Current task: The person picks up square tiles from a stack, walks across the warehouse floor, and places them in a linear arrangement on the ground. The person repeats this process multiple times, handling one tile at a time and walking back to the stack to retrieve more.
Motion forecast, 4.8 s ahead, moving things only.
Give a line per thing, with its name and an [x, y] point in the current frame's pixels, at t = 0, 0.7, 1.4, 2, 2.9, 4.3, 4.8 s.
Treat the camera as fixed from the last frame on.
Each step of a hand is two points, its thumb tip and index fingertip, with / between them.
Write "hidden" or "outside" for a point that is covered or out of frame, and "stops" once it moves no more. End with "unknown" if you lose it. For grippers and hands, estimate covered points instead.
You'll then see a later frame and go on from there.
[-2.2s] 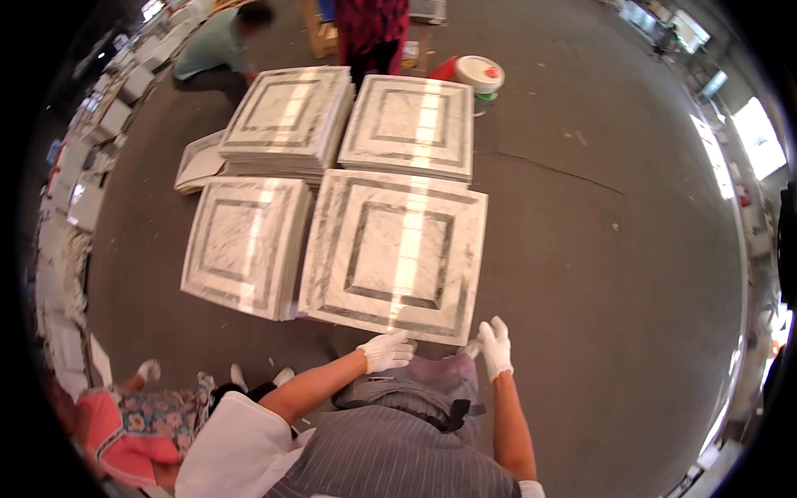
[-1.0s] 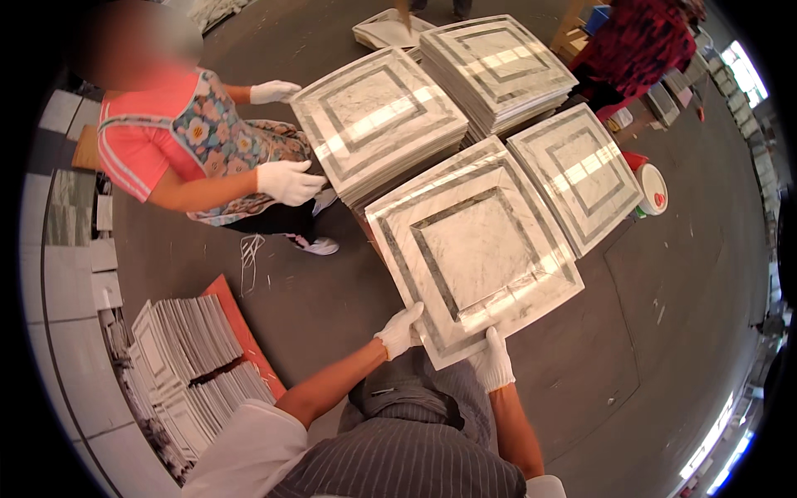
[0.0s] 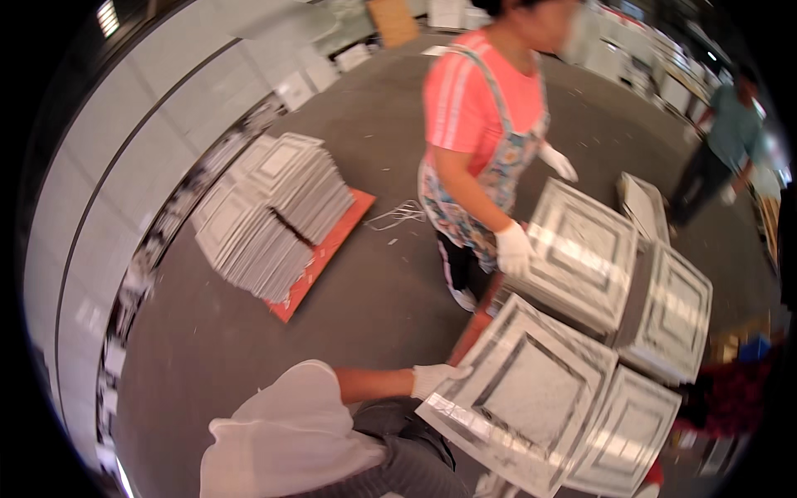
square white marble tile with dark inlaid borders: [530, 393] [531, 396] [529, 390] [528, 391] [522, 386] [525, 404] [541, 443]
left hand: [470, 369]/[477, 386] [476, 370]/[484, 380] [467, 374]/[475, 385] [454, 371]/[465, 379] [409, 305]/[420, 315] [476, 360]/[483, 363] [513, 410]/[531, 393]
right hand: [512, 468]/[512, 457] [556, 436]/[555, 426] [583, 443]/[581, 434] [579, 445]/[574, 436] [577, 443]/[572, 433] [572, 447]/[567, 438] outside/[569, 493]

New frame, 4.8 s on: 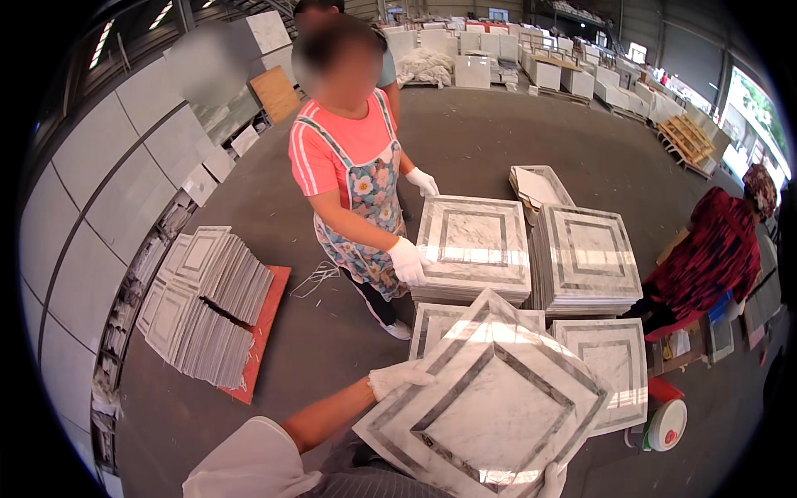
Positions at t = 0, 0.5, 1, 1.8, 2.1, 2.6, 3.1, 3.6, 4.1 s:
square white marble tile with dark inlaid borders: [496, 411] [491, 442] outside hidden hidden hidden hidden hidden hidden
left hand: [437, 381]/[454, 365] [422, 397]/[448, 381] [418, 466]/[450, 457] outside unknown
right hand: [552, 458]/[557, 445] outside/[534, 492] outside unknown

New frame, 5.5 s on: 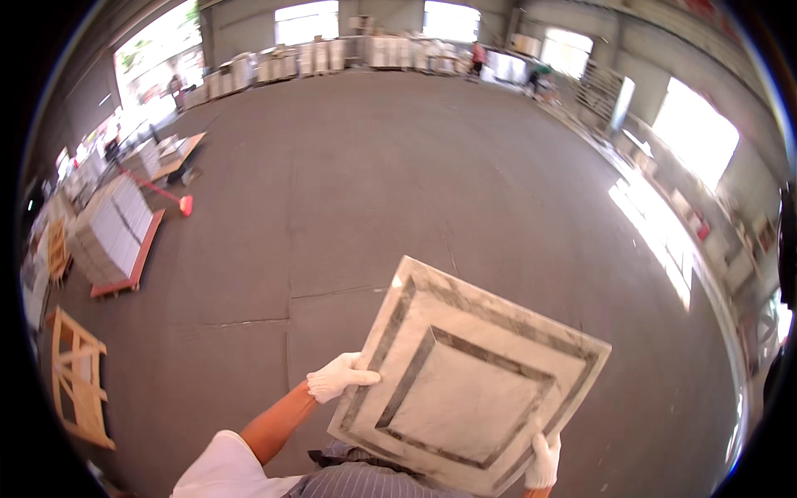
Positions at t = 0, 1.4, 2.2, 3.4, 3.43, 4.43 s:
square white marble tile with dark inlaid borders: [464, 397] [514, 136] [513, 104] [514, 83] [515, 82] [518, 76]
left hand: [382, 377]/[388, 369] [484, 125]/[482, 130] [493, 95]/[492, 100] [501, 77]/[500, 80] [501, 76]/[501, 79] [506, 72]/[506, 74]
right hand: [536, 436]/[543, 416] [543, 148]/[542, 150] [533, 110]/[534, 113] [528, 87]/[529, 90] [528, 87]/[529, 89] [529, 79]/[529, 81]

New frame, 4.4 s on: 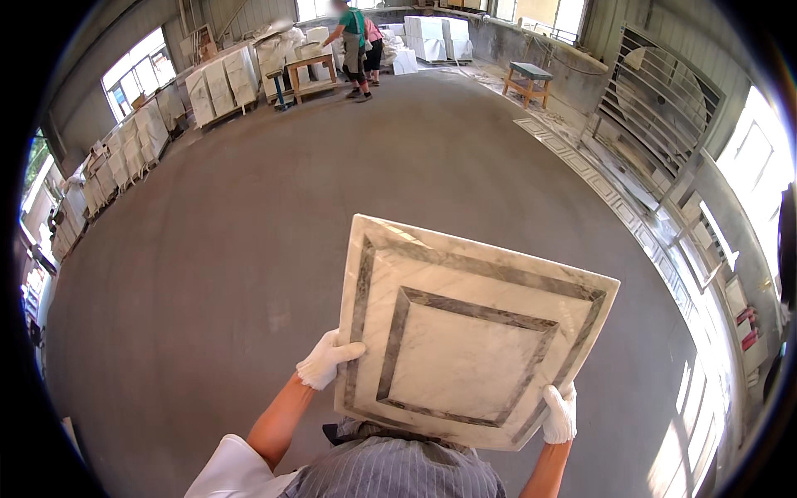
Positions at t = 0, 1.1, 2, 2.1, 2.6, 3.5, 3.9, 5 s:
square white marble tile with dark inlaid borders: [464, 355] [461, 102] [465, 64] [464, 59] [458, 52] [488, 46] [501, 49] [515, 67]
left hand: [360, 346]/[367, 334] [417, 98]/[418, 102] [438, 60]/[439, 64] [438, 55]/[438, 59] [437, 47]/[439, 50] [475, 39]/[476, 43] [492, 42]/[493, 45] [520, 65]/[520, 67]
right hand: [545, 384]/[547, 366] [503, 111]/[503, 113] [493, 67]/[493, 69] [488, 63]/[489, 65] [478, 55]/[480, 58] [498, 51]/[501, 53] [508, 54]/[511, 57] [509, 66]/[509, 69]

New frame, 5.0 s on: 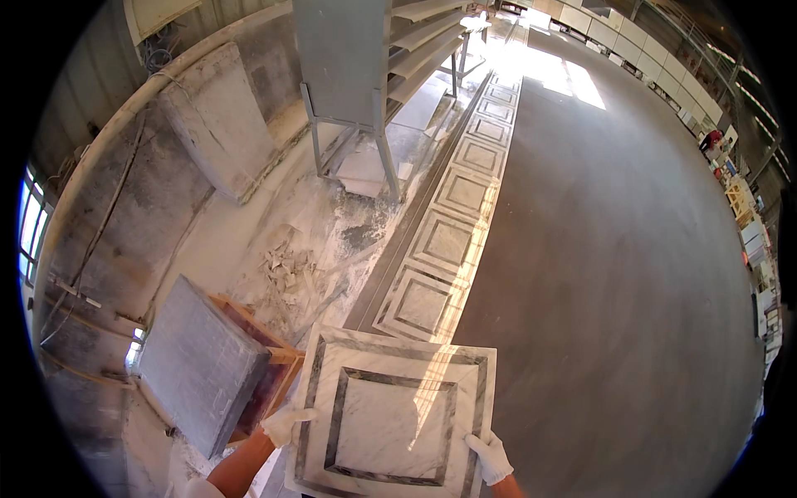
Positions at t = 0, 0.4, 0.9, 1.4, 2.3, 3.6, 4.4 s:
square white marble tile with dark inlaid borders: [392, 426] [392, 425] [382, 403] [388, 390] [395, 377] stops
left hand: [313, 415]/[317, 414] [326, 413]/[329, 413] [338, 394]/[341, 395] [350, 381]/[352, 382] [361, 366]/[362, 366] [365, 355]/[358, 346] [364, 358]/[358, 346]
right hand: [468, 437]/[468, 429] [451, 434]/[448, 429] [429, 423]/[430, 421] [425, 410]/[426, 408] [428, 392]/[429, 390] [433, 388]/[439, 398] [436, 390]/[436, 401]

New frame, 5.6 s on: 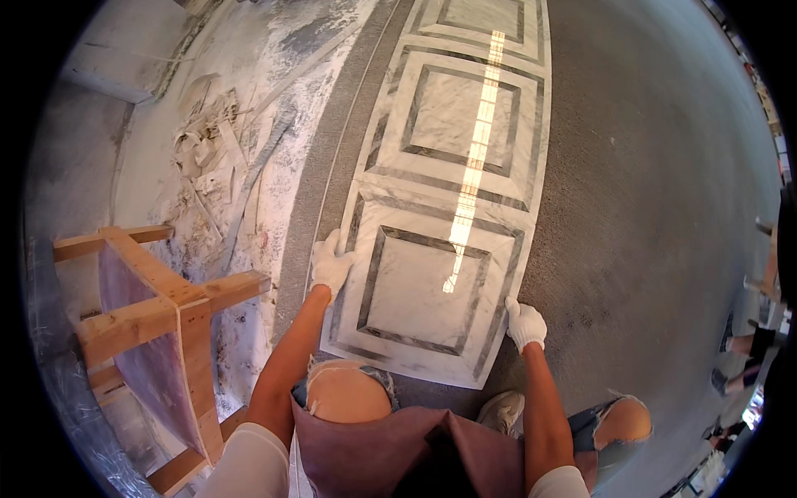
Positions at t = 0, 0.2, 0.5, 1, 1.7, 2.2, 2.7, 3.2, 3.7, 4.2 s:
square white marble tile with dark inlaid borders: [422, 289] [426, 290] [421, 290] [427, 286] [434, 281] [524, 388] [524, 388] [524, 388] hidden hidden
left hand: [354, 257]/[339, 232] [354, 260]/[336, 230] [351, 271]/[336, 236] [379, 336]/[365, 314] [378, 339]/[365, 316] outside unknown
right hand: [512, 300]/[514, 317] [510, 298]/[518, 315] [552, 250]/[558, 257] [462, 347]/[489, 303] [470, 341]/[488, 303] outside/[564, 492] unknown

